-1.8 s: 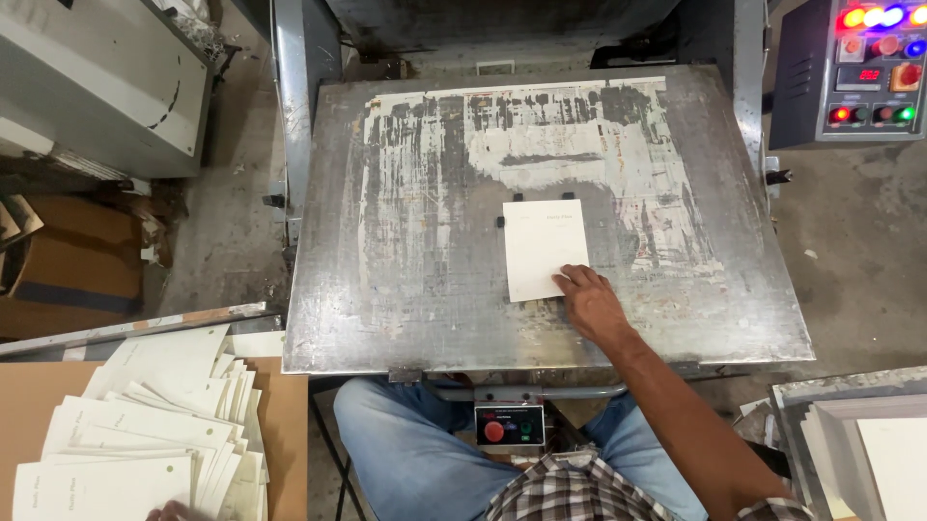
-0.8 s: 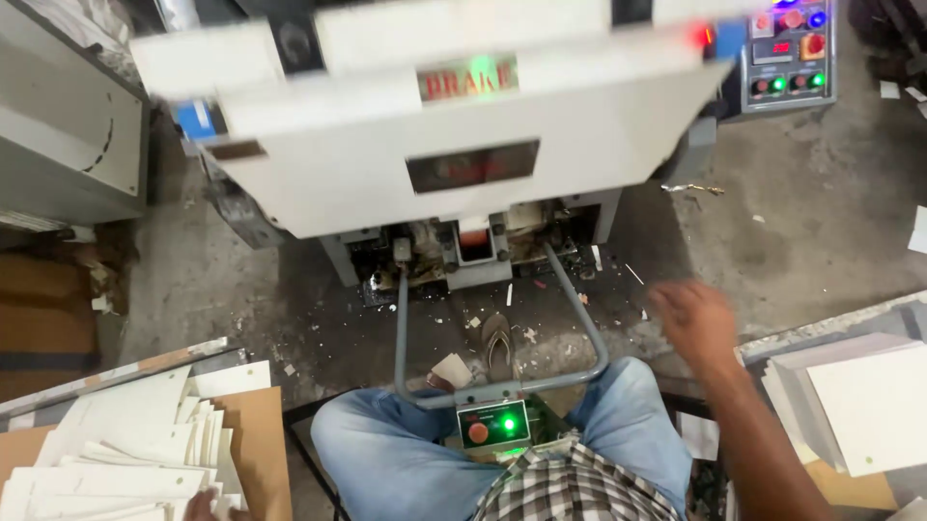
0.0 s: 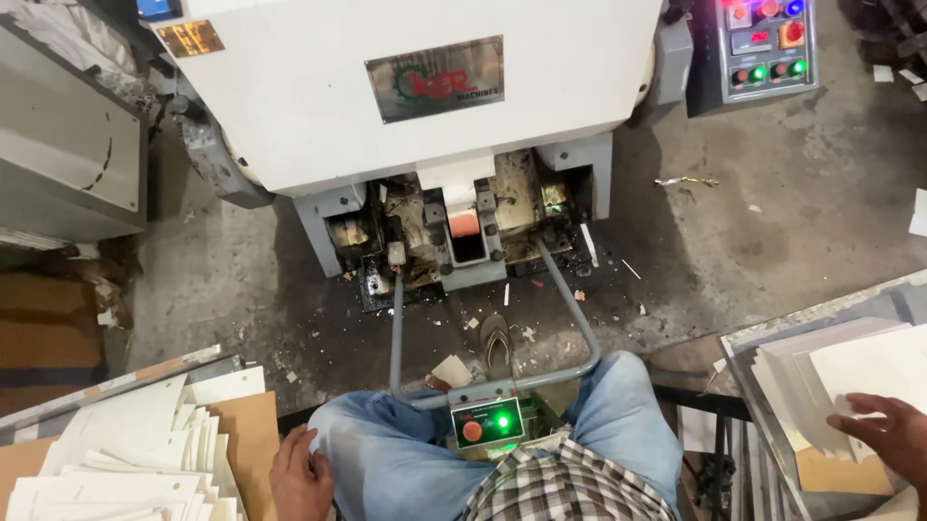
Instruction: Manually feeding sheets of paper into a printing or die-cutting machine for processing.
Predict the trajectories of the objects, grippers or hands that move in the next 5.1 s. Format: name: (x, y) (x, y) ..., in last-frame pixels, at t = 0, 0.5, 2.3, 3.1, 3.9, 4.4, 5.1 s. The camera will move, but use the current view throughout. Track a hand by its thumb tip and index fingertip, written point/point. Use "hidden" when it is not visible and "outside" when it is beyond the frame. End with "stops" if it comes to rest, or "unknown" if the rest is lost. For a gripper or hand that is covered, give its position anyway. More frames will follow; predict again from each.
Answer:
white paper sheet: (878, 385) (889, 375) (496, 240) (492, 253) hidden hidden hidden
white paper sheet: hidden hidden (869, 386) (869, 386) (869, 386) (882, 379) (889, 383)
left hand: (316, 454)/(314, 433) (402, 357)/(408, 332) unknown
right hand: (831, 418)/(851, 402) (837, 416)/(860, 400) (533, 285)/(515, 266) (496, 286)/(504, 249) (707, 339)/(721, 327) (810, 414)/(831, 397) (828, 422)/(834, 410)

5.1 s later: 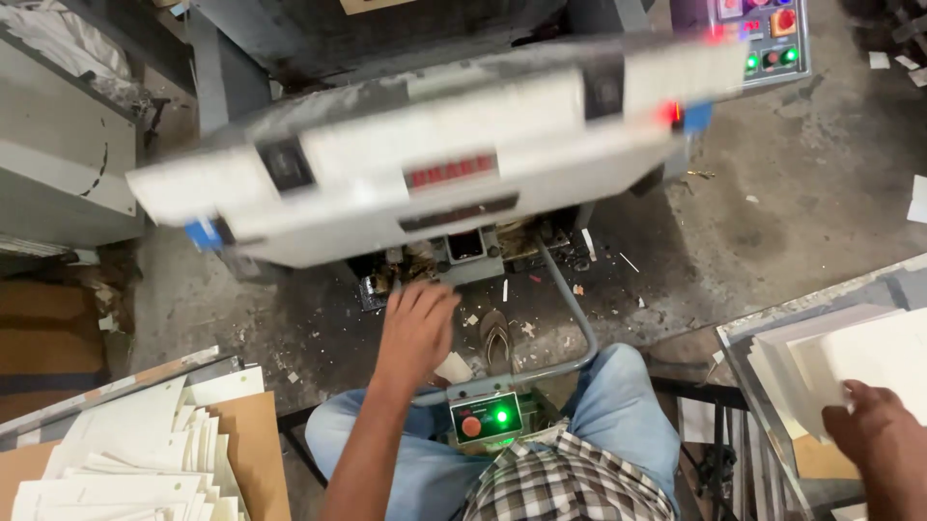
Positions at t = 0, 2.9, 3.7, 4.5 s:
white paper sheet: (884, 369) (478, 200) hidden hidden
white paper sheet: hidden (837, 390) (874, 362) (874, 367)
left hand: (447, 315)/(454, 297) outside (341, 416)/(339, 402) (390, 381)/(397, 361)
right hand: (825, 410)/(830, 398) (489, 231)/(495, 196) (766, 385)/(815, 360) (813, 413)/(832, 392)

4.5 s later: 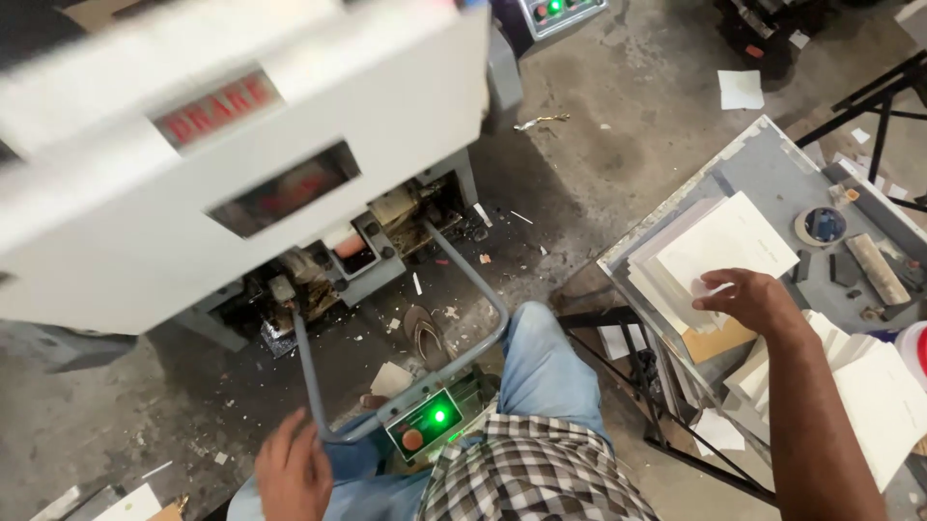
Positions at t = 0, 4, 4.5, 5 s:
white paper sheet: (727, 253) hidden hidden (347, 233)
white paper sheet: hidden (727, 252) (735, 247) (753, 246)
right hand: (702, 307)/(711, 283) (683, 305)/(708, 276) (699, 304)/(715, 272) (727, 299)/(722, 279)

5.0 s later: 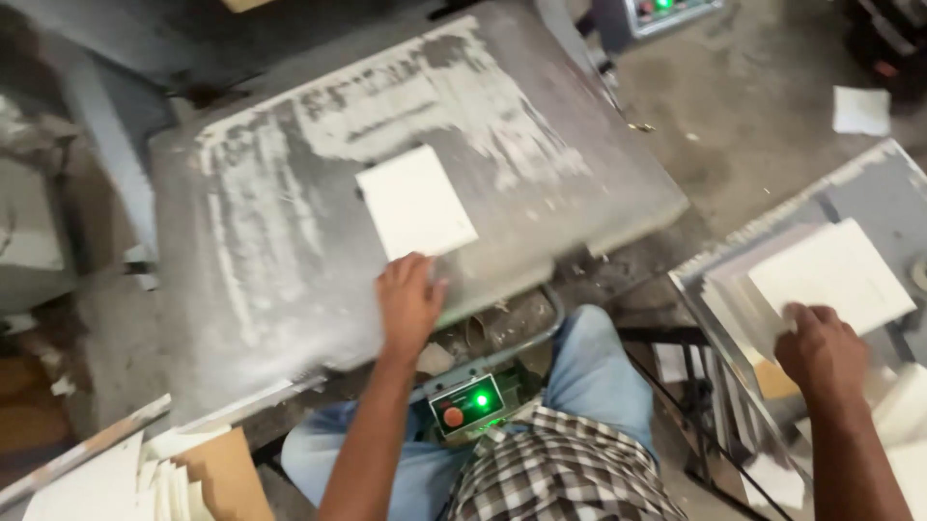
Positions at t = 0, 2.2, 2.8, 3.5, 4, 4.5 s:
white paper sheet: (831, 282) (429, 250) hidden hidden hidden (393, 198)
white paper sheet: hidden (794, 304) (794, 304) (802, 286) (808, 288) (819, 281)
left hand: (442, 288)/(429, 262) outside (272, 490)/(268, 477) (306, 447)/(303, 433) (313, 436)/(310, 420) (425, 271)/(420, 253)
right hand: (791, 333)/(789, 312) (447, 300)/(445, 258) (443, 229)/(443, 211) (741, 338)/(766, 316) (761, 340)/(781, 313) (797, 325)/(787, 317)

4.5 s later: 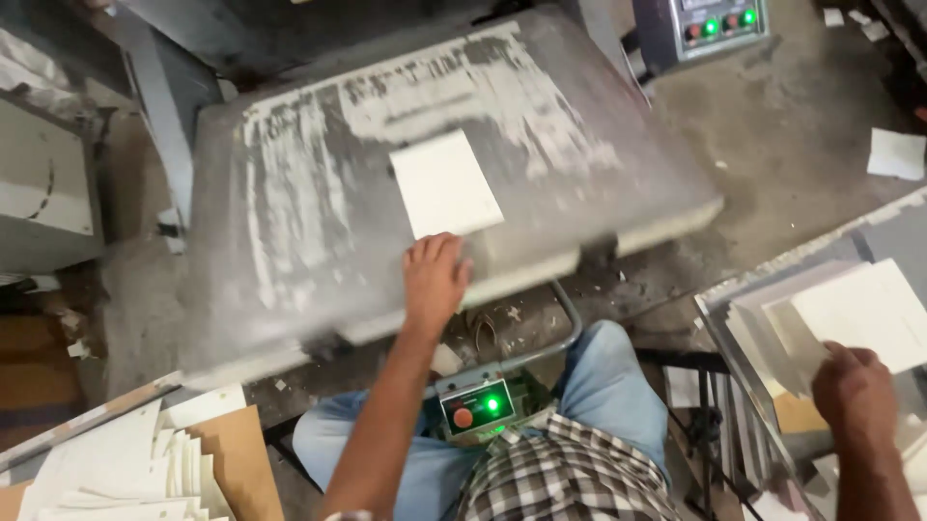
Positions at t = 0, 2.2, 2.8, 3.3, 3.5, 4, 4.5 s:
white paper sheet: (446, 187) outside hidden hidden hidden hidden hidden
white paper sheet: (863, 318) (439, 253) (439, 136) stops
white paper sheet: hidden (843, 341) (843, 341) (861, 323) (857, 326) (864, 326) (882, 331)
left hand: (465, 262)/(464, 243) outside (307, 465)/(301, 448) (333, 433)/(329, 418) (342, 434)/(340, 419) (346, 429)/(346, 413) (465, 276)/(466, 264)
right hand: (834, 360)/(823, 352) (476, 284)/(481, 247) (496, 210)/(495, 179) (754, 355)/(792, 326) (778, 374)/(816, 351) (808, 373)/(830, 348) (840, 365)/(837, 366)

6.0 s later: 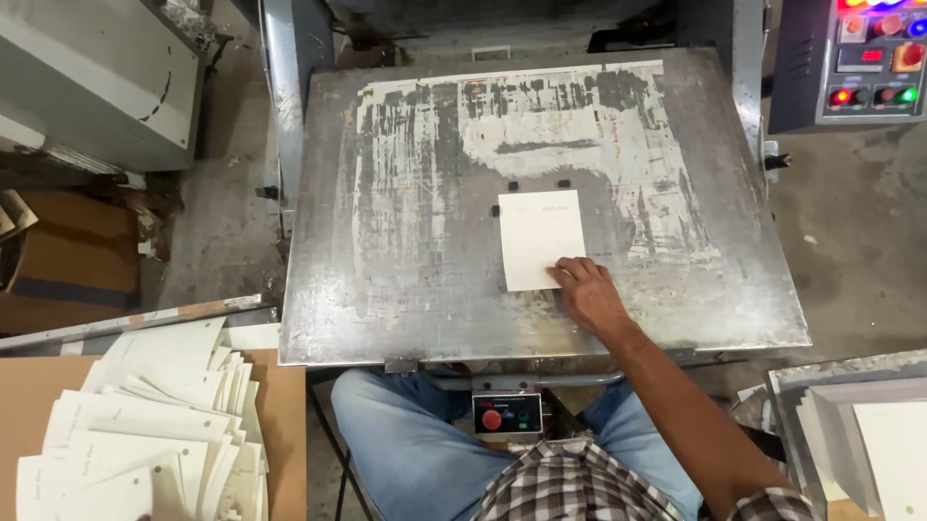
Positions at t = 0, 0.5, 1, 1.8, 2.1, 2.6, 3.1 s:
white paper sheet: (542, 240) (540, 239) (538, 246) hidden hidden hidden (550, 142)
white paper sheet: (895, 462) (895, 462) (895, 462) (895, 462) (901, 440) (900, 443) outside
right hand: (570, 289)/(554, 270) (567, 286)/(552, 268) (534, 281)/(547, 248) (750, 385)/(764, 375) (819, 460)/(876, 447) (841, 473)/(875, 454) (873, 484)/(873, 467)

